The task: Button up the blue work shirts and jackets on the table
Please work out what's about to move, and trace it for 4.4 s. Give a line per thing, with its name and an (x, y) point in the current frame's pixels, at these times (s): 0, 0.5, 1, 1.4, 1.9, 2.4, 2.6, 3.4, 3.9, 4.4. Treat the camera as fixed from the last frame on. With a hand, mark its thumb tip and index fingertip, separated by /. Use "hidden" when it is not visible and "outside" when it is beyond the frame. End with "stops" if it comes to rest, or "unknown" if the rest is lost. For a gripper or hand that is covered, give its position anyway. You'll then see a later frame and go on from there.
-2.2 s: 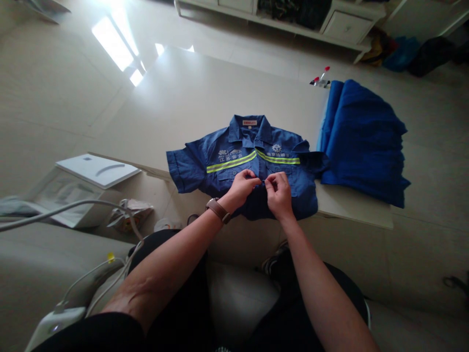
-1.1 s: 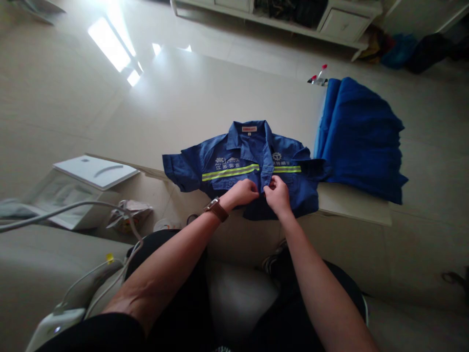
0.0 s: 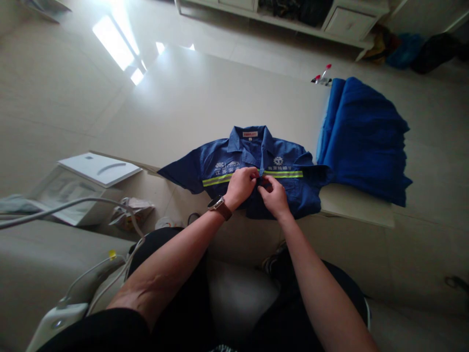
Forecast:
navy work shirt with yellow reflective stripes: (255, 172) (257, 174) (258, 175) (253, 178) (247, 184) (257, 174) (261, 190) (251, 153) (248, 147) (240, 148)
left hand: (253, 180)/(259, 179) (263, 181)/(261, 181) (264, 184)/(262, 177) (240, 173)/(239, 165) (211, 165)/(204, 163) (172, 112)/(168, 122) (84, 87)/(97, 122) outside (221, 153)/(219, 141) (224, 172)/(223, 157)
right hand: (260, 185)/(259, 180) (265, 183)/(264, 185) (267, 179)/(269, 182) (267, 185)/(267, 184) (285, 164)/(287, 158) (368, 134)/(360, 144) outside/(464, 133) outside (279, 170)/(280, 160) (311, 153)/(315, 157)

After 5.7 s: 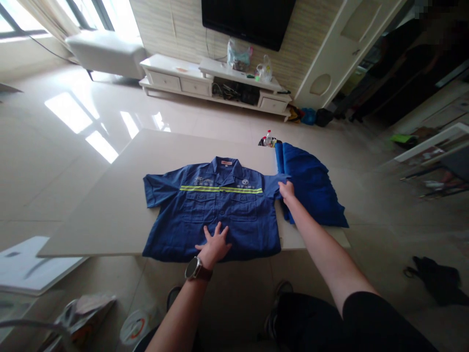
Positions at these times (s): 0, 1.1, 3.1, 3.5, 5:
navy work shirt with yellow reflective stripes: (216, 209) (215, 212) (220, 214) (219, 222) (226, 210)
left hand: (230, 244)/(229, 227) (162, 187)/(163, 185) (155, 267)/(149, 258) (165, 288)/(163, 276) unknown

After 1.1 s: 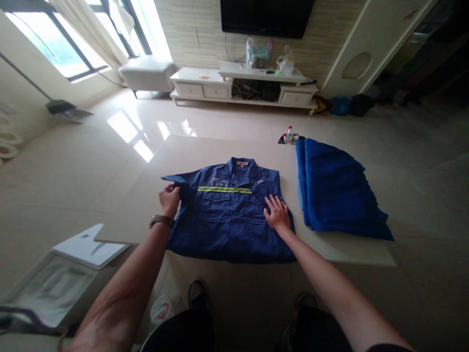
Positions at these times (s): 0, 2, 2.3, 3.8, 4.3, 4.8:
navy work shirt with yellow reflective stripes: (230, 212) (235, 214) (234, 223) (242, 210) (240, 214) (243, 220)
left hand: (182, 188)/(183, 185) (175, 259)/(172, 251) (180, 281)/(180, 269) unknown

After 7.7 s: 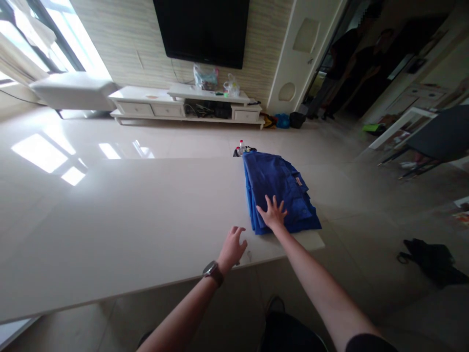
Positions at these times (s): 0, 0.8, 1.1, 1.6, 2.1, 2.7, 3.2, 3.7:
navy work shirt with yellow reflective stripes: (278, 190) (279, 189) (278, 191) (275, 193) (276, 194) (262, 228) (249, 238) (233, 240)
stack of folded bright blue work clothes: (259, 227) (259, 227) (259, 227) (259, 227) (259, 227) (225, 236) (212, 248) (194, 255)
left hand: (242, 242)/(246, 231) (209, 272)/(217, 264) (212, 272)/(217, 266) (217, 274)/(223, 270) (215, 271)/(220, 269) (227, 259)/(221, 249) (211, 282)/(214, 277) (201, 269)/(197, 252)
right hand: (261, 208)/(268, 198) (252, 181)/(257, 178) (257, 182)/(261, 177) (284, 197)/(292, 191) (266, 208)/(271, 200) (282, 244)/(290, 231) (277, 257)/(282, 245) (259, 250)/(267, 234)

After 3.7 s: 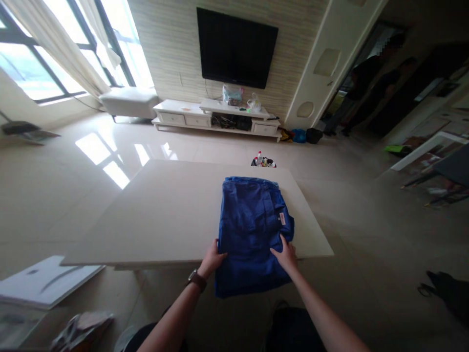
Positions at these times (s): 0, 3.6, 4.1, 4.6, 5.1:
navy work shirt with yellow reflective stripes: (251, 235) outside outside (277, 106) (237, 208)
stack of folded bright blue work clothes: (222, 240) (154, 192) stops
left hand: (225, 253)/(222, 240) outside outside/(185, 326) (130, 59)/(140, 68) (201, 242)/(207, 235)

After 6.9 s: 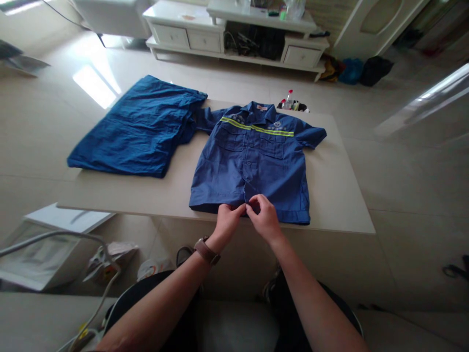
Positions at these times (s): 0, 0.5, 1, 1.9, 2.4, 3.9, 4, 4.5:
left hand: (248, 204)/(247, 209) (244, 202)/(242, 209) (246, 202)/(245, 206) (242, 198)/(238, 207) (246, 200)/(242, 208) (248, 205)/(234, 214) (247, 205)/(234, 214) (250, 206)/(242, 215)

